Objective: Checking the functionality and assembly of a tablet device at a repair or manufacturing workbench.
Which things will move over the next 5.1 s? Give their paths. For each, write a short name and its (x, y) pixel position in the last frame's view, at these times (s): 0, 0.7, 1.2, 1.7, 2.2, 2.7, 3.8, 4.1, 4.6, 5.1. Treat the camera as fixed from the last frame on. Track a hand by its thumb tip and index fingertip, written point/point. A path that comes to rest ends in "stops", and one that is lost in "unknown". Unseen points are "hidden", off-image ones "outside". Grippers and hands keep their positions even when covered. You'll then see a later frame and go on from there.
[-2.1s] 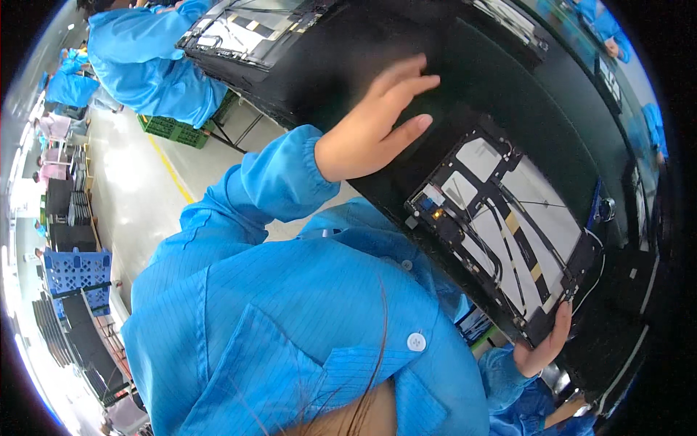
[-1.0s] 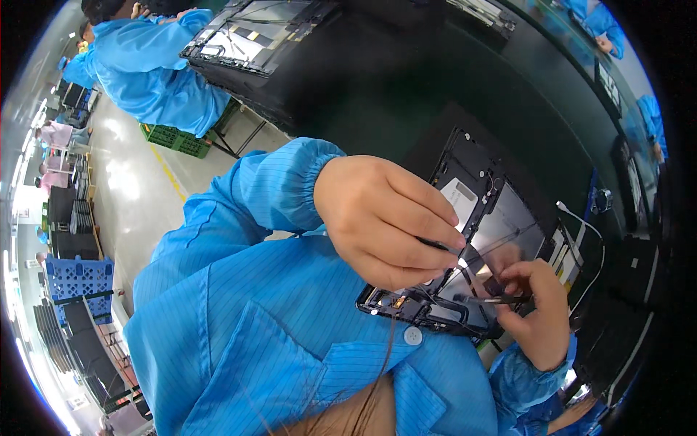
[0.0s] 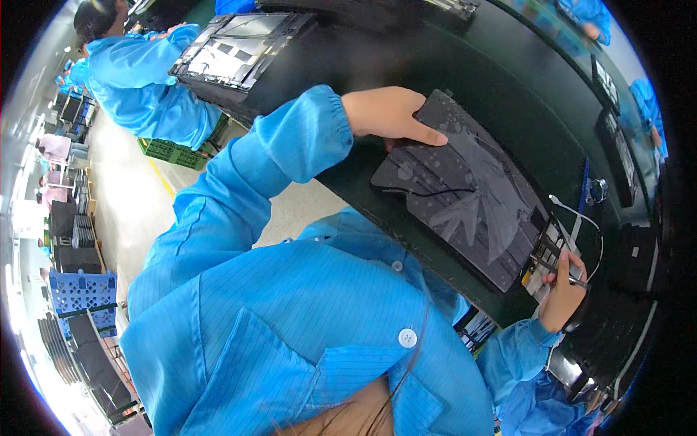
black tablet screen assembly: (466, 191) (460, 166) (437, 148) (437, 148) (437, 148) (437, 148) (437, 148) (468, 182) (460, 145) (460, 145)
left hand: (438, 138)/(420, 131) (497, 269)/(502, 261) (547, 259)/(555, 245) (526, 259)/(527, 253) (534, 251)/(531, 244) (529, 246)/(526, 241) (533, 249)/(532, 238) (508, 164)/(524, 132) (540, 242)/(545, 226) (533, 233)/(529, 229)
right hand: (567, 254)/(567, 254) (573, 249)/(581, 235) (555, 255)/(554, 242) (562, 254)/(555, 244) (548, 248)/(547, 236) (549, 250)/(550, 238) (546, 238)/(551, 224) (549, 221)/(553, 212) (556, 236)/(557, 224) (555, 239)/(554, 228)

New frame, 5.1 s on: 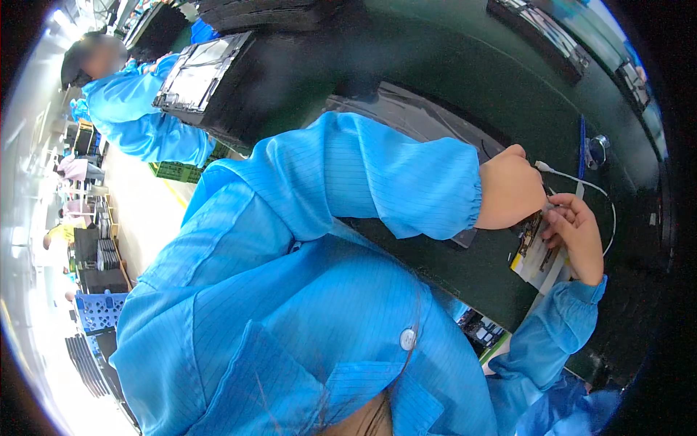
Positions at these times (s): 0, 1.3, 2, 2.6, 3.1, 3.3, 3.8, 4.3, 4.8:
black tablet screen assembly: (419, 122) (419, 122) (419, 122) (419, 163) (440, 172) (443, 167) (464, 153) stops
white USB cable: (614, 218) (614, 218) (614, 218) (614, 218) (608, 199) (602, 200) (603, 206) (603, 206) (600, 191)
left hand: (523, 208)/(518, 204) (519, 213)/(515, 209) (520, 210)/(520, 207) (362, 128)/(347, 87) (356, 104)/(371, 93) (352, 79)/(376, 70) (427, 52)/(451, 81) (412, 50)/(440, 78) (405, 53)/(432, 78)
right hand: (551, 213)/(551, 201) (551, 214)/(550, 204) (542, 221)/(547, 208) (576, 212)/(573, 210) (576, 207)/(574, 211) (585, 212)/(583, 210) (474, 235)/(510, 231) (597, 226)/(596, 221) (588, 208)/(590, 204)

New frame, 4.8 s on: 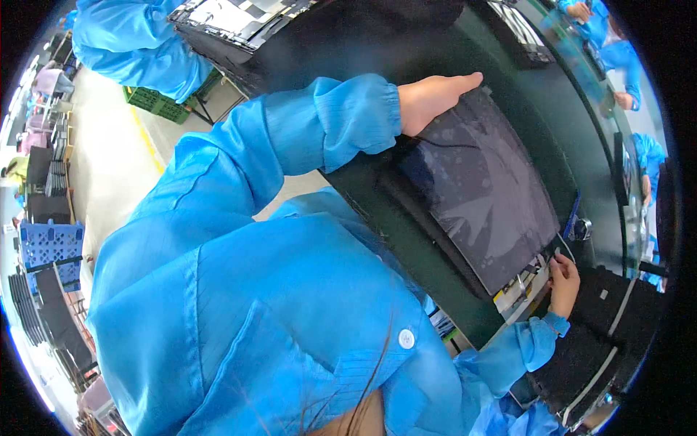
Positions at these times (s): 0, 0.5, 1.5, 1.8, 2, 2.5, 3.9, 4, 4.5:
black tablet screen assembly: (481, 191) (476, 187) (475, 188) (475, 189) (475, 188) (450, 190) (463, 199) (460, 202) (449, 187)
white USB cable: (571, 256) (570, 249) (572, 254) (573, 256) (573, 257) (573, 287) stops
left hand: (474, 81)/(486, 115) (472, 81)/(484, 110) (479, 81)/(492, 114) (477, 80)/(488, 110) (477, 78)/(490, 109) (459, 83)/(459, 113) (469, 103)/(432, 110) (471, 103)/(436, 103) (432, 86)/(433, 93)
right hand: (554, 262)/(556, 259) (549, 268)/(549, 264) (547, 270)/(548, 267) (548, 269)/(548, 266) (548, 269)/(548, 266) (510, 280)/(541, 258) (524, 268)/(550, 257) (523, 279)/(546, 278) (478, 265)/(517, 263)

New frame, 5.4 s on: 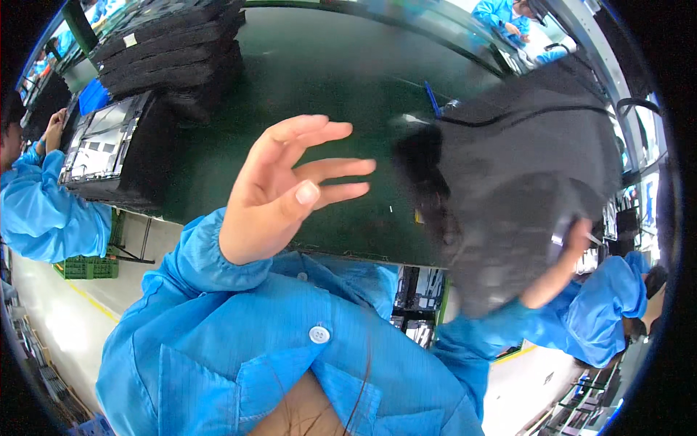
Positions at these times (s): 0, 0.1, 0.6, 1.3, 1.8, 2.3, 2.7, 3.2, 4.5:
black tablet screen assembly: (523, 191) (575, 200) (618, 220) hidden hidden hidden hidden hidden hidden
black tablet screen assembly: (106, 140) (106, 140) (106, 140) (106, 140) (123, 137) (111, 143) (278, 191) (340, 204) (311, 249)
left hand: (304, 173)/(316, 116) (294, 180)/(303, 127) (197, 168)/(196, 164) (49, 170)/(49, 160) (73, 145)/(78, 148) (53, 166)/(62, 162) (173, 202)/(191, 181) (260, 174)/(262, 171) (233, 283)/(254, 270)
right hand: (577, 237)/(580, 221) (616, 248)/(621, 227) (623, 248)/(619, 243) (592, 191)/(598, 181) (149, 134)/(166, 146) (135, 148)/(156, 141) (382, 214)/(381, 194) (445, 228)/(433, 215) (456, 278)/(446, 251)

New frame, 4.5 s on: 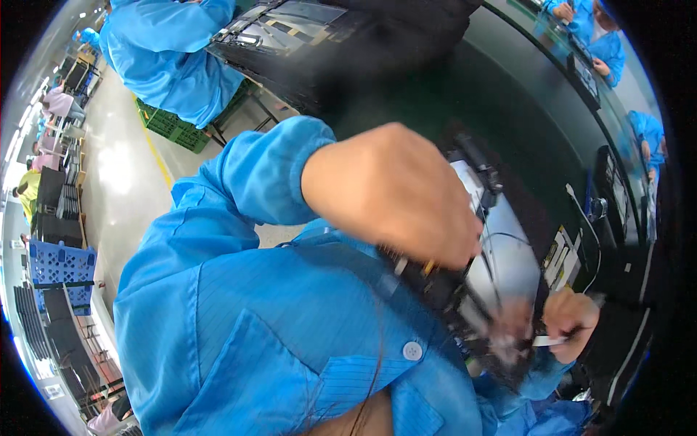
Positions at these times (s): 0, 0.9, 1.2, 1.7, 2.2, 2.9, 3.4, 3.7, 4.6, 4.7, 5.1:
black tablet screen assembly: (479, 256) (475, 222) (479, 206) (469, 173) (455, 153) stops
left hand: (431, 250)/(443, 247) (472, 149)/(461, 122) (502, 291)/(519, 287) (495, 242)/(521, 249) (566, 272)/(564, 264) (541, 249)/(538, 246) (540, 246)/(536, 245) (537, 245)/(533, 244) (538, 246)/(534, 244) (540, 248)/(538, 246) (559, 259)/(557, 253)
right hand: (547, 354)/(560, 327) (553, 257)/(558, 257) (553, 253)/(557, 251) (569, 258)/(571, 250) (570, 270)/(571, 254) (559, 264)/(558, 259) (558, 261)/(558, 257) (551, 257)/(555, 252) (556, 243)/(560, 236) (562, 247)/(562, 242) (565, 249)/(565, 237)

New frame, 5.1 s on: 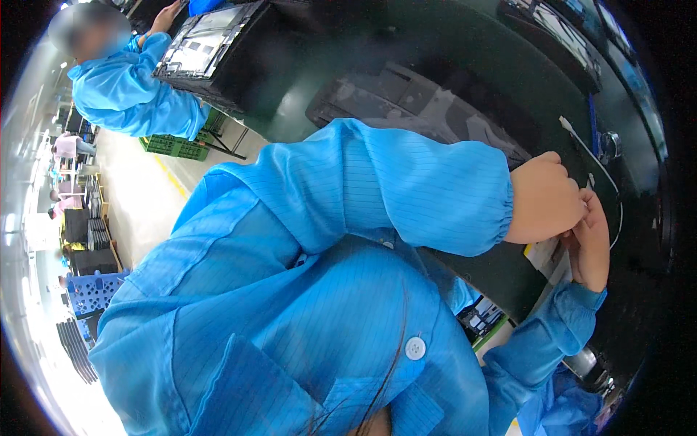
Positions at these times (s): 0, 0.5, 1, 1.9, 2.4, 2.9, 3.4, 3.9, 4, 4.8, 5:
black tablet screen assembly: (416, 111) (416, 111) (416, 111) (416, 111) (416, 111) (416, 111) (437, 134) (452, 142) (453, 141) (480, 123) (480, 120)
left hand: (560, 221)/(557, 213) (555, 221)/(551, 218) (542, 192)/(536, 191) (547, 198)/(540, 196) (545, 200)/(539, 198) (550, 204)/(550, 194) (364, 79)/(367, 44) (363, 59)/(372, 45) (362, 56)/(374, 45) (418, 11)/(434, 37) (418, 13)/(441, 37)
right hand: (571, 206)/(571, 189) (567, 211)/(568, 194) (570, 202)/(575, 181) (570, 205)/(571, 187) (559, 206)/(563, 188) (558, 199)/(562, 188) (583, 200)/(579, 195) (585, 202)/(583, 198) (586, 202)/(583, 198) (490, 182)/(522, 166) (444, 183)/(472, 175)

